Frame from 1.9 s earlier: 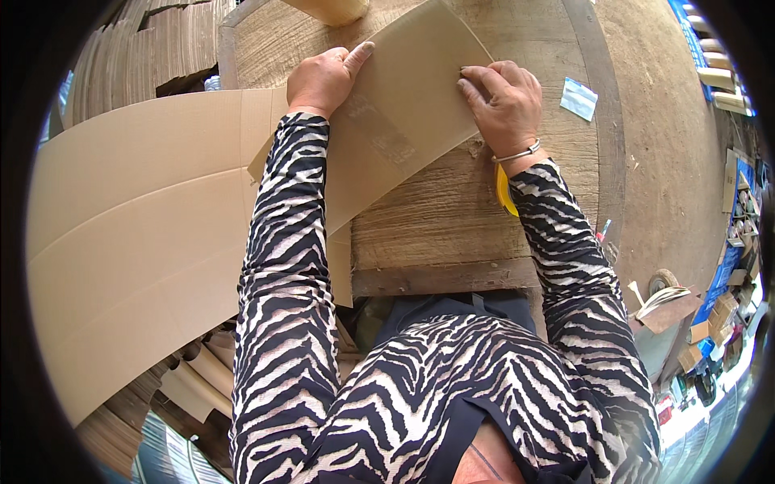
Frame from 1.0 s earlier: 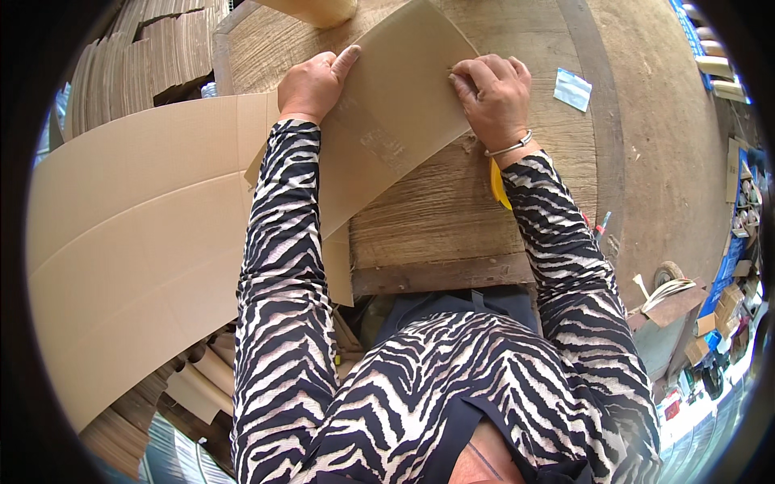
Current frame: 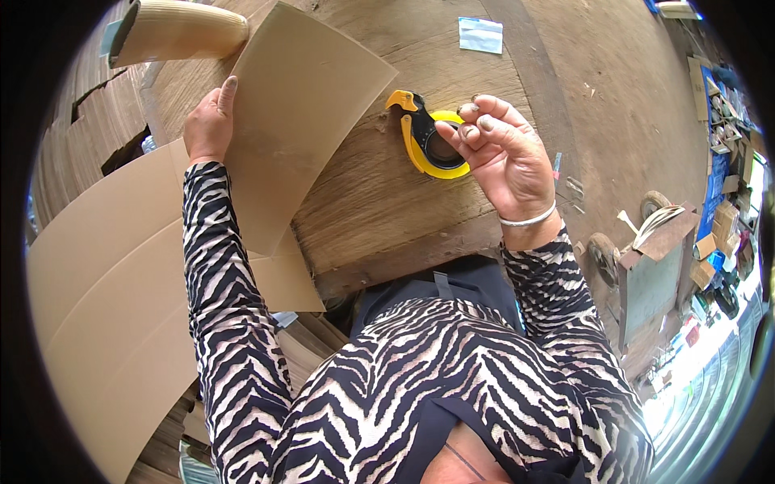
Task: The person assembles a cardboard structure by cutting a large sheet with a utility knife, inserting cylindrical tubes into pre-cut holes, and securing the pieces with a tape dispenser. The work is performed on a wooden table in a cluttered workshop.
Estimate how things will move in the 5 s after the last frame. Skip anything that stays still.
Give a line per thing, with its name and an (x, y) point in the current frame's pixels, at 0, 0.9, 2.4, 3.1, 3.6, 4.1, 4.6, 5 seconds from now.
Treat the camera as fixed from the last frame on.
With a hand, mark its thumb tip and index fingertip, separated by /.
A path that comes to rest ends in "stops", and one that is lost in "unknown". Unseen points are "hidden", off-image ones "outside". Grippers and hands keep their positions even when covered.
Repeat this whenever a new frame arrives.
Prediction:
folded triangular cardboard box: (297, 127) (285, 128) (310, 148) (386, 201) (395, 233) (395, 233) (395, 233) (382, 220)
yellow tape dispenser: (432, 139) (432, 139) (496, 134) (562, 196) (482, 272) (487, 230) (493, 184) (479, 184)
left hand: (229, 79)/(226, 100) (226, 83)/(222, 95) (322, 158)/(303, 113) (374, 235)/(363, 197) (417, 227)/(435, 232) (425, 183)/(432, 192) (358, 137)/(356, 141) (343, 191)/(313, 174)
right hand: (486, 122)/(477, 99) (544, 124)/(533, 125) (513, 163)/(522, 116) (596, 216)/(595, 171) (495, 317)/(518, 256) (506, 260)/(510, 213) (512, 203)/(499, 157) (493, 190)/(469, 149)

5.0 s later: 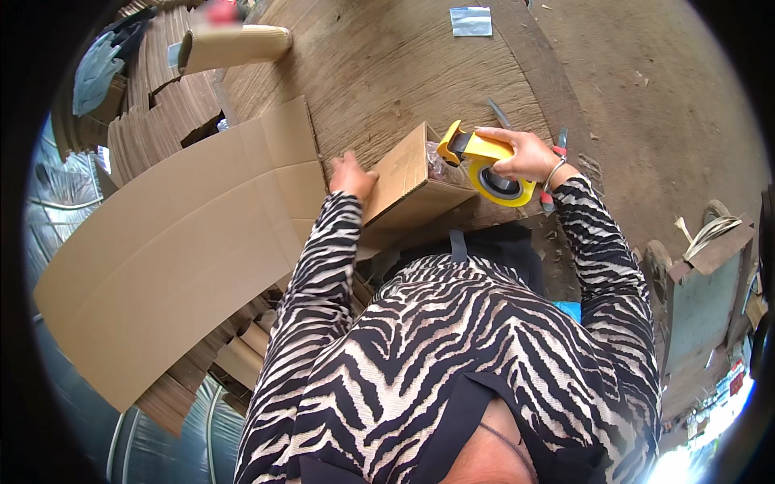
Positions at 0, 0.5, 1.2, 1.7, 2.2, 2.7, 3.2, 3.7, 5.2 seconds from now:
folded triangular cardboard box: (406, 194) (408, 194) (418, 206) (414, 210) (410, 184) (413, 213) (406, 197) (406, 199) (406, 207)
yellow tape dispenser: (490, 163) (486, 173) (498, 262) (479, 231) (499, 265) (486, 229) (494, 164) (489, 168) (492, 238)
left hand: (378, 168)/(354, 154) (439, 189)/(426, 146) (444, 178)/(430, 146) (456, 170)/(440, 138) (419, 231)/(433, 222) (442, 178)/(448, 186) (392, 161)/(384, 171) (406, 203)/(391, 169) (445, 153)/(454, 143)
right hand: (499, 168)/(478, 131) (491, 176)/(479, 141) (504, 268)/(512, 231) (473, 221)/(471, 211) (504, 265)/(513, 232) (507, 252)/(499, 215) (498, 162)/(471, 132) (495, 165)/(467, 137) (491, 240)/(514, 217)

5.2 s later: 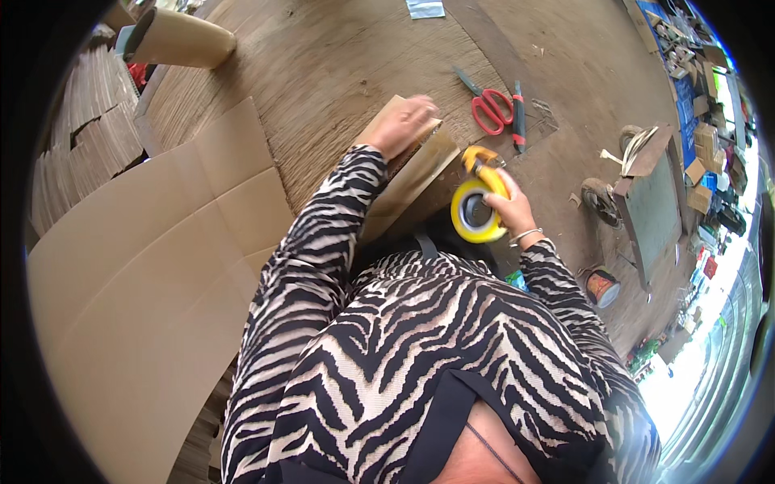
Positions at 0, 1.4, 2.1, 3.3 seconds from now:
folded triangular cardboard box: (402, 175) (442, 180) (407, 194) (440, 190)
yellow tape dispenser: (480, 197) (522, 184) (493, 152) (516, 212)
left hand: (429, 116)/(428, 111) (479, 146)/(482, 157) (395, 145)/(380, 157) (463, 173)/(447, 148)
right hand: (482, 196)/(490, 173) (534, 205)/(541, 164) (503, 154)/(478, 126) (523, 214)/(508, 186)

